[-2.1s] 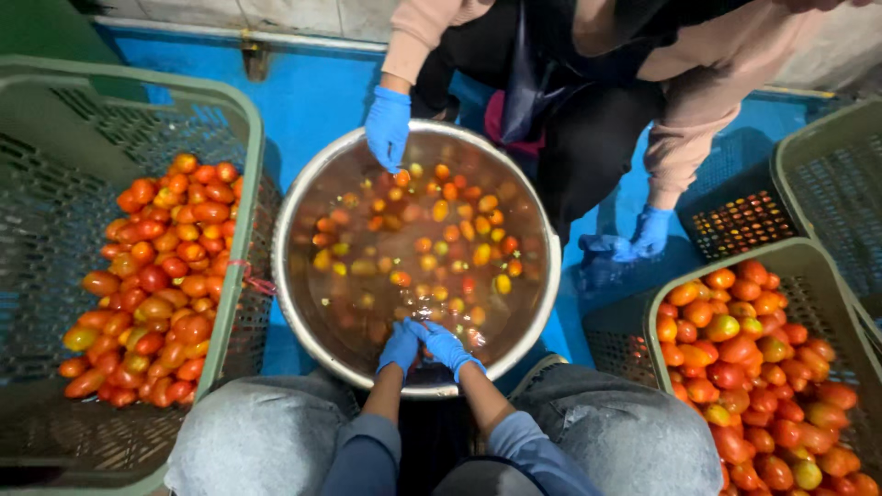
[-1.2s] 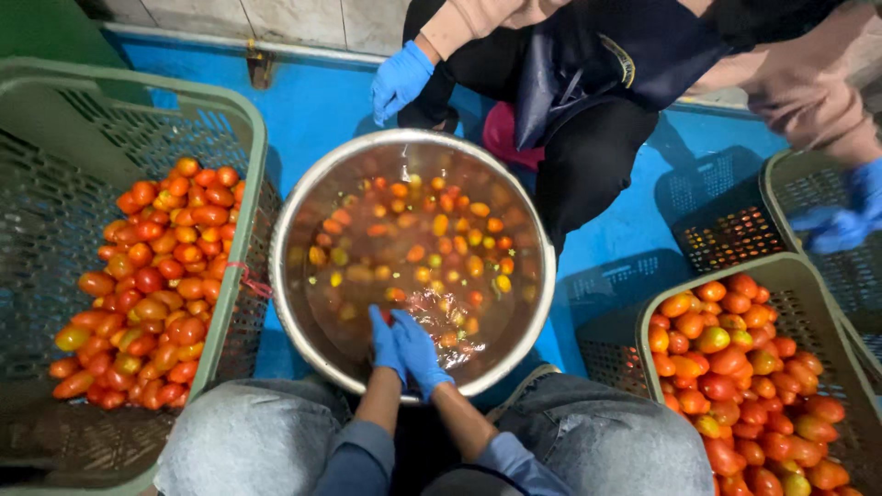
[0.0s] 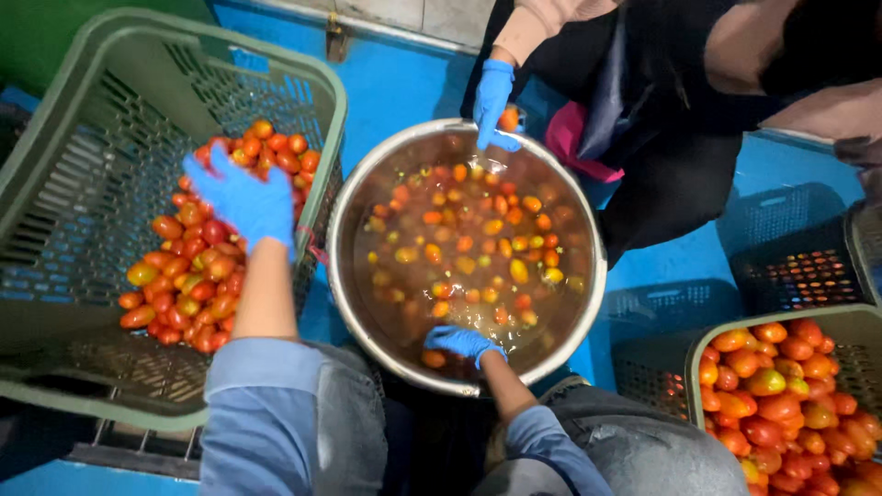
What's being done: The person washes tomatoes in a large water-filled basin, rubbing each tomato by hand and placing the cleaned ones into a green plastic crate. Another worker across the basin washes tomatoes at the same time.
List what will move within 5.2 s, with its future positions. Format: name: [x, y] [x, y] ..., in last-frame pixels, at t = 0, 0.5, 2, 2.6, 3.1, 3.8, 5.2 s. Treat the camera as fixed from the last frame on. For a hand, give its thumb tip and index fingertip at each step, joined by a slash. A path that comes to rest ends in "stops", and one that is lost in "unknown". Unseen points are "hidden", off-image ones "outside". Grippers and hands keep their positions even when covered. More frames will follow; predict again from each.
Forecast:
handful of red and orange tomatoes: [436, 357] [458, 354] [445, 327] [453, 325] [443, 346] [444, 313] hidden
left hand: [281, 170]/[225, 147] [469, 356]/[457, 330] [468, 317]/[453, 298] [468, 338]/[446, 318] [439, 334]/[439, 331] [437, 283]/[447, 270] [246, 243]/[192, 229]
right hand: [418, 345]/[412, 343] [429, 331]/[420, 322] [441, 304]/[435, 308] [449, 303]/[441, 304] [431, 343]/[436, 337] [461, 276]/[443, 271] [392, 358]/[395, 331]

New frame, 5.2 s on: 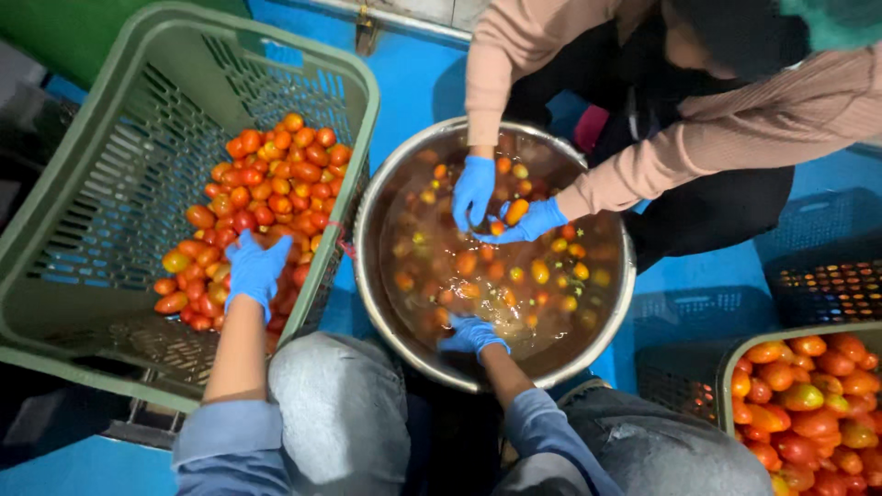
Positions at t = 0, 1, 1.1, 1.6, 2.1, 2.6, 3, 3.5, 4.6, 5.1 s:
handful of red, orange and yellow tomatoes: hidden [497, 357] [499, 364] [481, 356] [472, 348] [476, 348] [474, 344] [481, 329] [475, 317] [477, 297]
left hand: [290, 230]/[240, 216] [522, 359]/[518, 333] [519, 363]/[517, 342] [498, 343]/[490, 342] [474, 336]/[470, 331] [472, 336]/[470, 337] [495, 302]/[500, 313] [485, 294]/[495, 307] [464, 279]/[497, 281] [464, 253]/[495, 271]
right hand: [428, 347]/[430, 320] [481, 339]/[476, 336] [476, 341]/[471, 343] [468, 357]/[466, 342] [462, 344]/[468, 337] [477, 346]/[479, 340] [476, 295]/[474, 285] [484, 288]/[474, 299] [486, 295]/[484, 285] [512, 272]/[503, 258]

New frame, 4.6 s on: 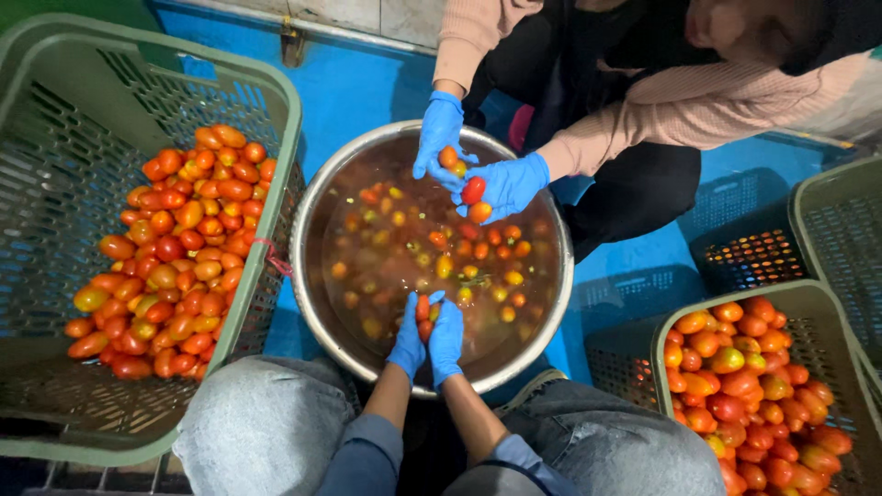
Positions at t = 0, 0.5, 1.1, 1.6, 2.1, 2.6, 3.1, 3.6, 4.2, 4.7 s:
handful of red, orange and yellow tomatoes: [427, 317] [427, 297] [147, 183] hidden hidden hidden hidden hidden hidden hidden
handful of orange tomatoes: hidden hidden hidden hidden hidden hidden [428, 351] [431, 345] [402, 341] [408, 336]
left hand: [413, 281]/[445, 279] [410, 255]/[442, 270] [80, 172]/[144, 152] [178, 210]/[110, 242] [413, 238]/[408, 230] [420, 301]/[418, 306] [443, 357]/[441, 339] [441, 346]/[435, 320] [392, 321]/[386, 327] [398, 306]/[406, 313]
right hand: [435, 295]/[433, 285] [459, 269]/[450, 257] [416, 297]/[449, 282] [336, 315]/[361, 274] [359, 345]/[369, 318] [385, 343]/[392, 320] [412, 317]/[408, 312] [413, 309]/[403, 331] [387, 349]/[397, 335] [414, 304]/[404, 312]

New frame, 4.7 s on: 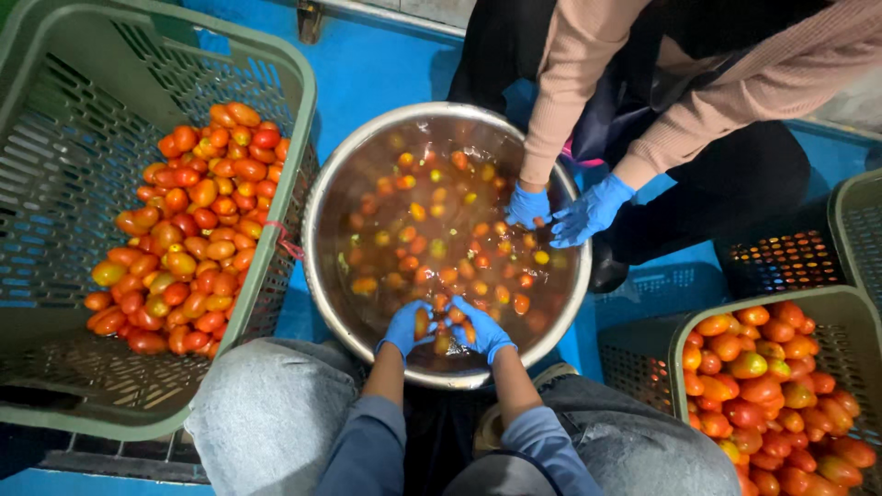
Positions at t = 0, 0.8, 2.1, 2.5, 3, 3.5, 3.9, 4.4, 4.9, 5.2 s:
handful of orange tomatoes: [438, 322] [431, 308] [341, 139] hidden hidden hidden hidden hidden hidden hidden
handful of red and orange tomatoes: hidden hidden hidden hidden [440, 315] [443, 344] [439, 336] [438, 317] [351, 171] hidden
left hand: [430, 292]/[437, 299] [417, 275]/[436, 274] [330, 116]/[336, 124] [226, 212]/[194, 227] [417, 284]/[418, 275] [440, 330]/[440, 325] [431, 344]/[429, 339] [453, 294]/[463, 292] [360, 167]/[361, 173] [216, 205]/[155, 202]
right hand: [447, 291]/[436, 298] [465, 269]/[436, 286] [393, 323]/[415, 275] [387, 338]/[389, 332] [429, 280]/[408, 298] [415, 327]/[418, 320] [433, 332]/[435, 327] [445, 286]/[435, 273] [469, 304]/[490, 273] [459, 329]/[471, 289]

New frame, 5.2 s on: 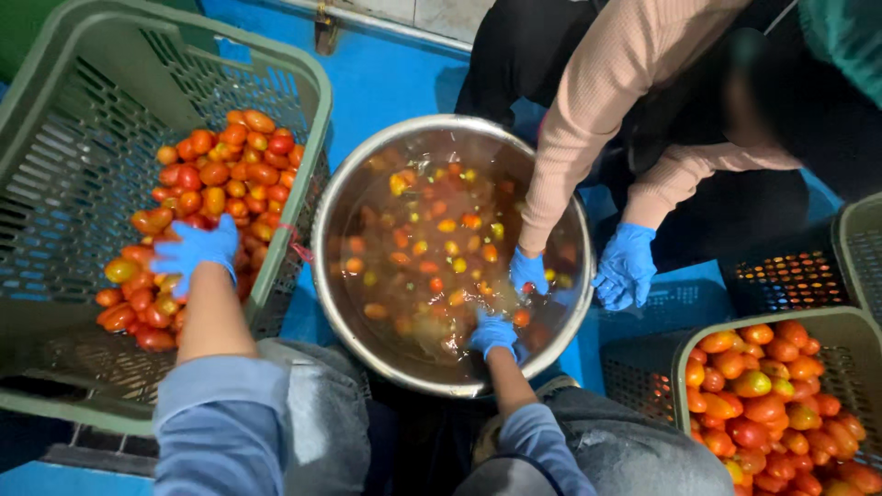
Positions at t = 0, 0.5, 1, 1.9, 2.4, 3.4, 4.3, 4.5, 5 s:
handful of red tomatoes: hidden hidden [464, 312] [449, 348] [449, 335] [444, 344] [454, 261] [398, 198] hidden
left hand: [234, 208]/[176, 204] [331, 189]/[270, 154] [443, 240]/[440, 246] [461, 335]/[453, 320] [448, 333]/[446, 332] [463, 293]/[468, 322] [434, 218]/[463, 215] [380, 176]/[396, 172] [280, 175]/[201, 148]
right hand: [465, 337]/[477, 298] [415, 336]/[417, 310] [465, 283]/[445, 286] [430, 306]/[419, 316] [433, 325]/[436, 315] [442, 295]/[435, 299] [395, 329]/[411, 306] [412, 332]/[425, 316] [416, 328]/[412, 331]

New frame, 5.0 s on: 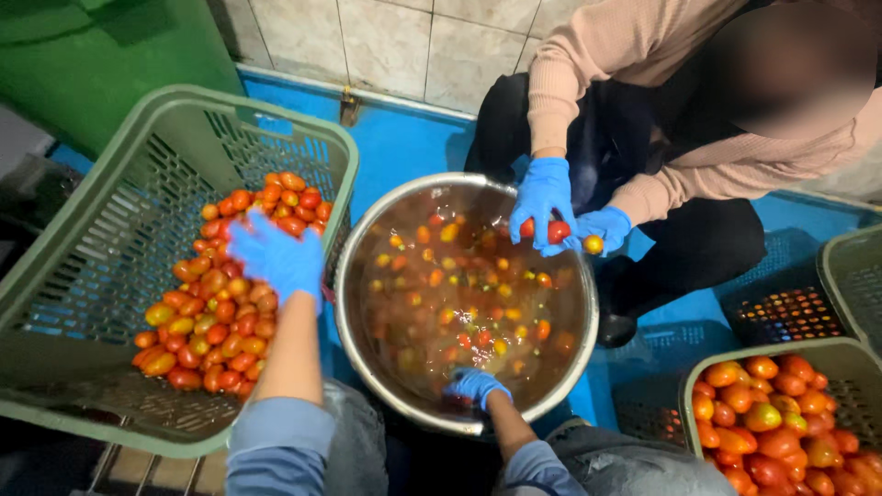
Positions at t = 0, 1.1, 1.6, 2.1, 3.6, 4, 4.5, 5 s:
handful of red tomatoes: hidden hidden hidden hidden [400, 359] [434, 398] [462, 403] [458, 393]
left hand: [312, 228]/[249, 207] [451, 365]/[446, 368] [469, 355]/[470, 348] [426, 251]/[424, 256] [193, 408]/[174, 402] [175, 380]/[170, 373] [486, 362]/[478, 354] [465, 379]/[448, 385]
right hand: [431, 368]/[426, 372] [460, 374]/[462, 372] [458, 350]/[450, 346] [440, 345]/[447, 329] [369, 349]/[366, 338] [410, 396]/[412, 381] [429, 407]/[427, 393] [442, 392]/[454, 385]

